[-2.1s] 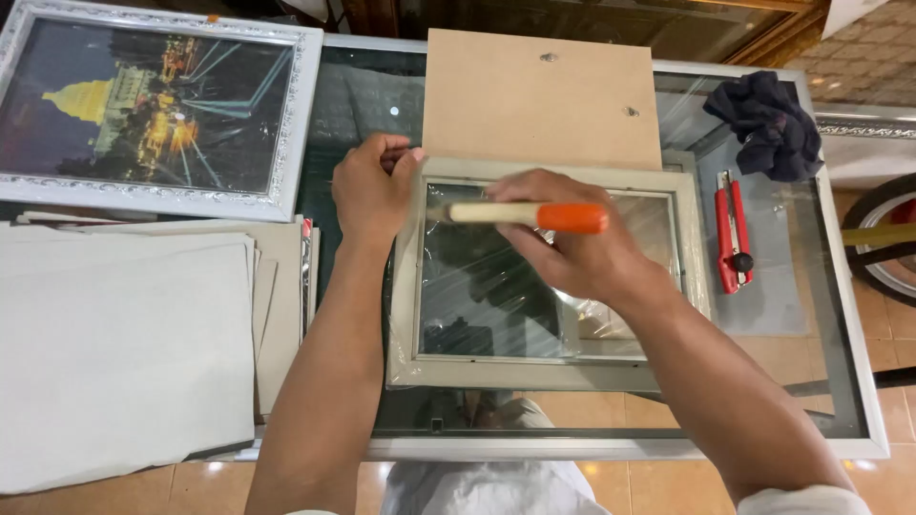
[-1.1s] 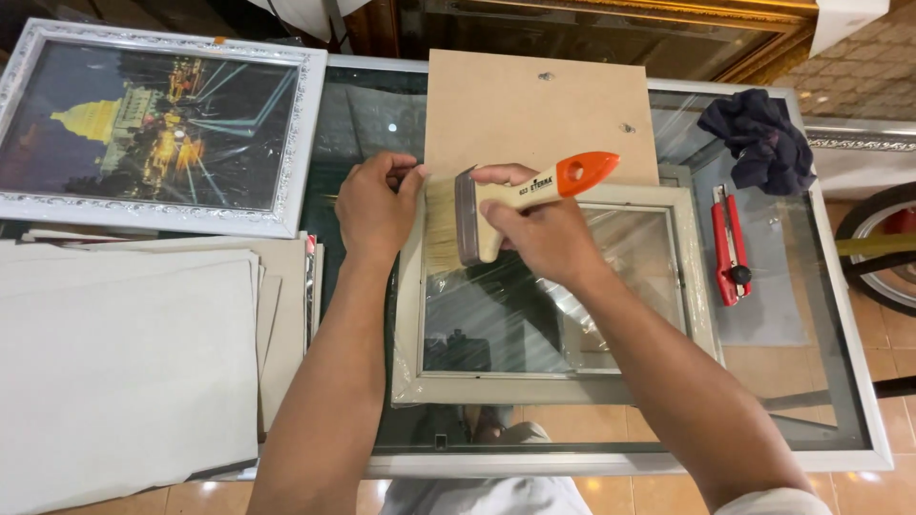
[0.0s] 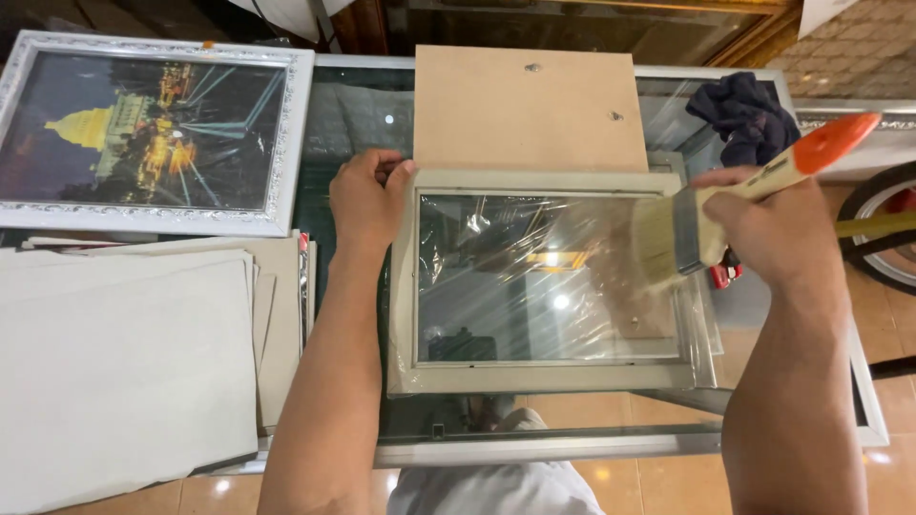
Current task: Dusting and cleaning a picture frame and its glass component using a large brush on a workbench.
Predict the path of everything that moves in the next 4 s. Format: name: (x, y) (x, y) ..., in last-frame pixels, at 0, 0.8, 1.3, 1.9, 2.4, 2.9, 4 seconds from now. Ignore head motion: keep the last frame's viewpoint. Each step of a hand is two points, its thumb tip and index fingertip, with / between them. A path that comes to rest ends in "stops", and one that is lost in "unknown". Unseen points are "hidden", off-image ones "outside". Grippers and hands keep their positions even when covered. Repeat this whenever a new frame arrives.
wide wooden paintbrush with orange handle tip: (730, 209) (736, 213) (733, 218) (557, 258) (724, 315) (435, 392) (435, 436)
right hand: (723, 207)/(703, 187) (732, 209)/(728, 184) (742, 214)/(729, 190) (537, 259)/(535, 216) (708, 320)/(684, 279) (460, 411)/(422, 366) (465, 447)/(421, 428)

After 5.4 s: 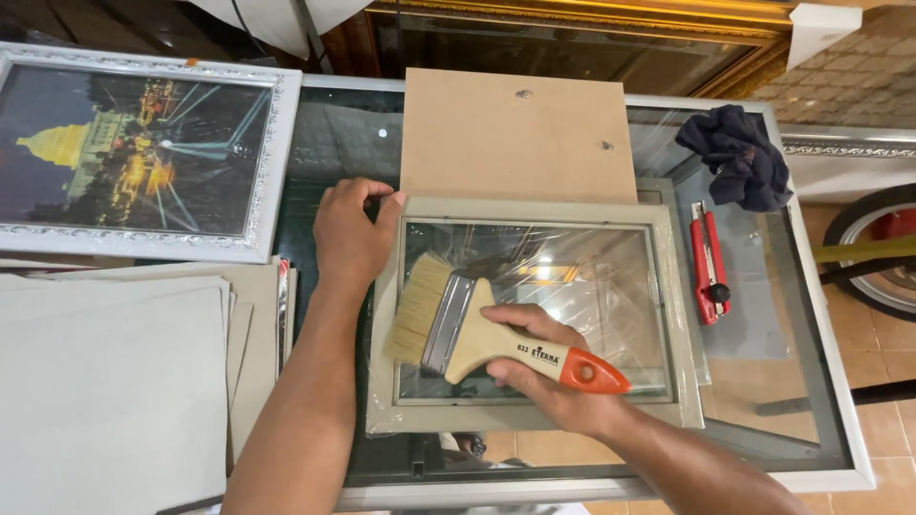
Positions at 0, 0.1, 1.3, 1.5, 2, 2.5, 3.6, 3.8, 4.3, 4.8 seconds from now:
wide wooden paintbrush with orange handle tip: (484, 336) (503, 326) (770, 317) (799, 219) (771, 374) (647, 280) (597, 272) (560, 276) (577, 275) (584, 428)
right hand: (493, 373)/(488, 317) (520, 343)/(507, 317) (782, 309)/(754, 310) (826, 222)/(836, 211) (787, 343)/(775, 363) (661, 277)/(673, 291) (596, 318)/(615, 260) (546, 319)/(565, 268) (576, 328)/(586, 268) (603, 448)/(580, 429)

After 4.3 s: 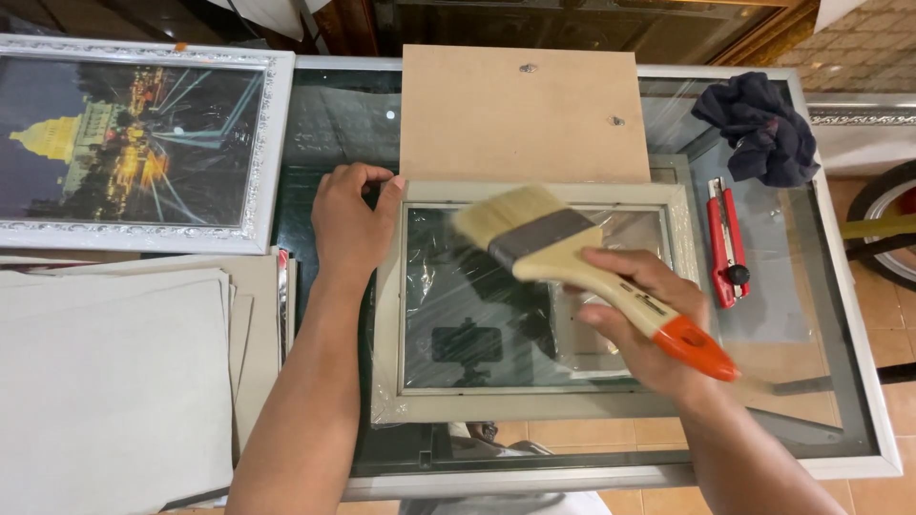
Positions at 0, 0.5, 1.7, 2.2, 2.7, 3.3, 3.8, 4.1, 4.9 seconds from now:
wide wooden paintbrush with orange handle tip: (580, 265) (585, 426) (511, 344) (725, 238) (778, 276) (700, 356) (635, 225) (665, 443) (675, 460)
right hand: (578, 320)/(590, 257) (604, 447)/(581, 426) (542, 365)/(522, 339) (778, 247)/(784, 238) (835, 256)/(817, 248) (719, 421)/(692, 377) (639, 284)/(645, 232) (731, 443)/(679, 423) (749, 439)/(698, 430)

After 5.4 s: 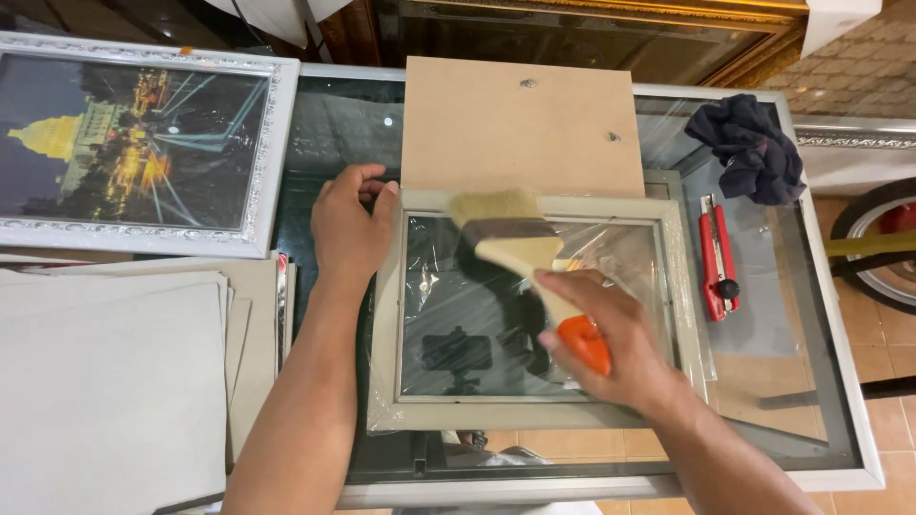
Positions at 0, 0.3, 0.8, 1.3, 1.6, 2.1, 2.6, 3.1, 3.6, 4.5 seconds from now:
wide wooden paintbrush with orange handle tip: (527, 260) (585, 455) (524, 246) (521, 423) (542, 269) (826, 223) (664, 283) (678, 251) (739, 265) (655, 354)
left hand: (392, 190)/(382, 179) (389, 192)/(381, 174) (362, 181)/(372, 170) (390, 193)/(379, 178) (394, 193)/(383, 184) (389, 194)/(378, 184) (390, 195)/(376, 184) (390, 197)/(379, 187) (395, 195)/(391, 192) (415, 206)/(396, 196)
right hand: (541, 336)/(541, 281) (651, 492)/(619, 473) (555, 325)/(564, 272) (620, 413)/(569, 400) (578, 288)/(570, 264) (911, 267)/(893, 243) (722, 246)/(702, 258) (692, 305)/(700, 268) (888, 324)/(820, 283) (742, 401)/(727, 372)

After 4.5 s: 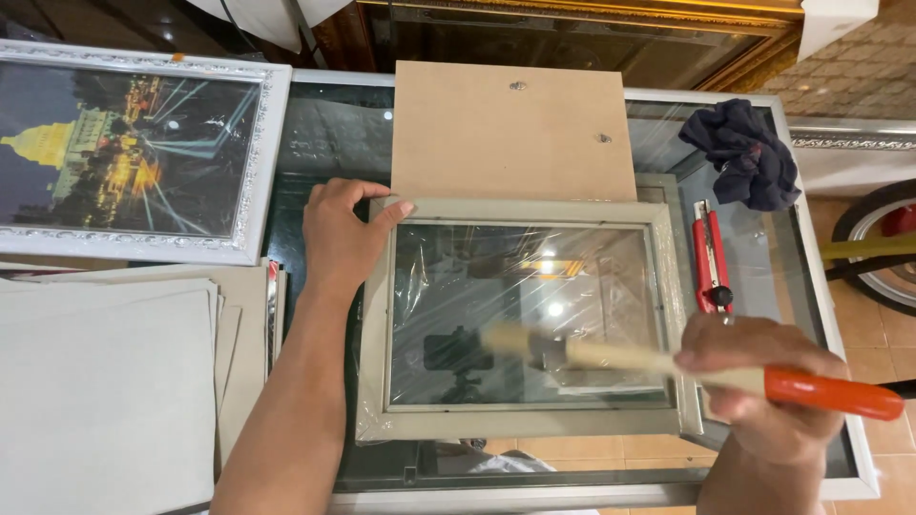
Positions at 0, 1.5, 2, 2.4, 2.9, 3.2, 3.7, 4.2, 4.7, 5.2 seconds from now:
wide wooden paintbrush with orange handle tip: (644, 360) (540, 267) (470, 466) (492, 365) (769, 343) (597, 266) (671, 303) (534, 266) (758, 251) (692, 344)
left hand: (405, 211)/(387, 201) (376, 202)/(374, 186) (384, 201)/(379, 192) (391, 200)/(381, 190) (398, 205)/(388, 199) (394, 205)/(387, 199) (401, 206)/(389, 201) (390, 201)/(387, 201) (389, 200)/(385, 199) (399, 204)/(387, 199)
right hand: (730, 407)/(715, 379) (598, 358)/(597, 309) (523, 505)/(498, 509) (545, 399)/(525, 363) (815, 335)/(795, 326) (636, 310)/(644, 273) (701, 299)/(700, 276) (564, 285)/(574, 265) (820, 246)/(820, 241) (712, 421)/(692, 374)

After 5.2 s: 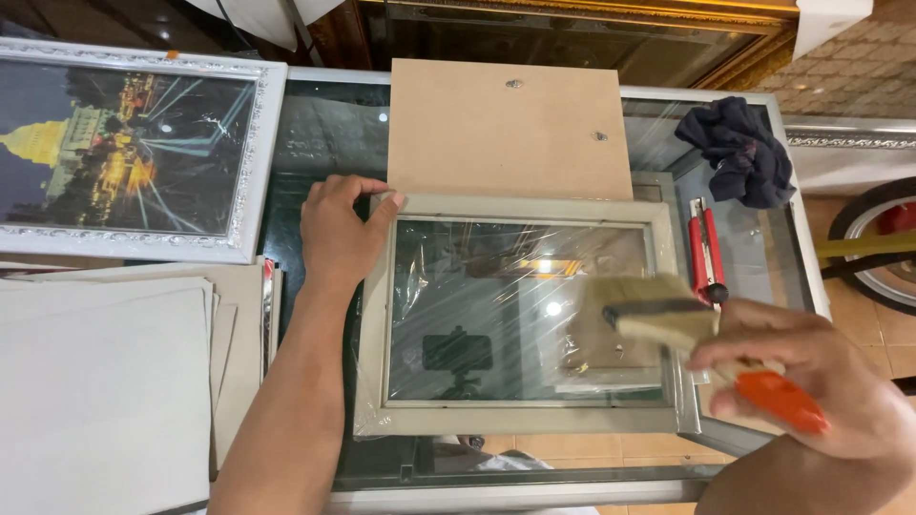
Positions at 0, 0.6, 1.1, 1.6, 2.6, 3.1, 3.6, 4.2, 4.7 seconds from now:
wide wooden paintbrush with orange handle tip: (690, 340) (691, 238) (586, 272) (614, 308) (585, 312) (524, 421) (613, 310) (595, 328) (733, 211)
right hand: (711, 418)/(690, 371) (723, 313)/(738, 273) (592, 323)/(577, 280) (675, 369)/(654, 323) (568, 337)/(565, 295) (529, 451)/(509, 404) (624, 325)/(616, 285) (596, 348)/(576, 322) (717, 236)/(746, 203)

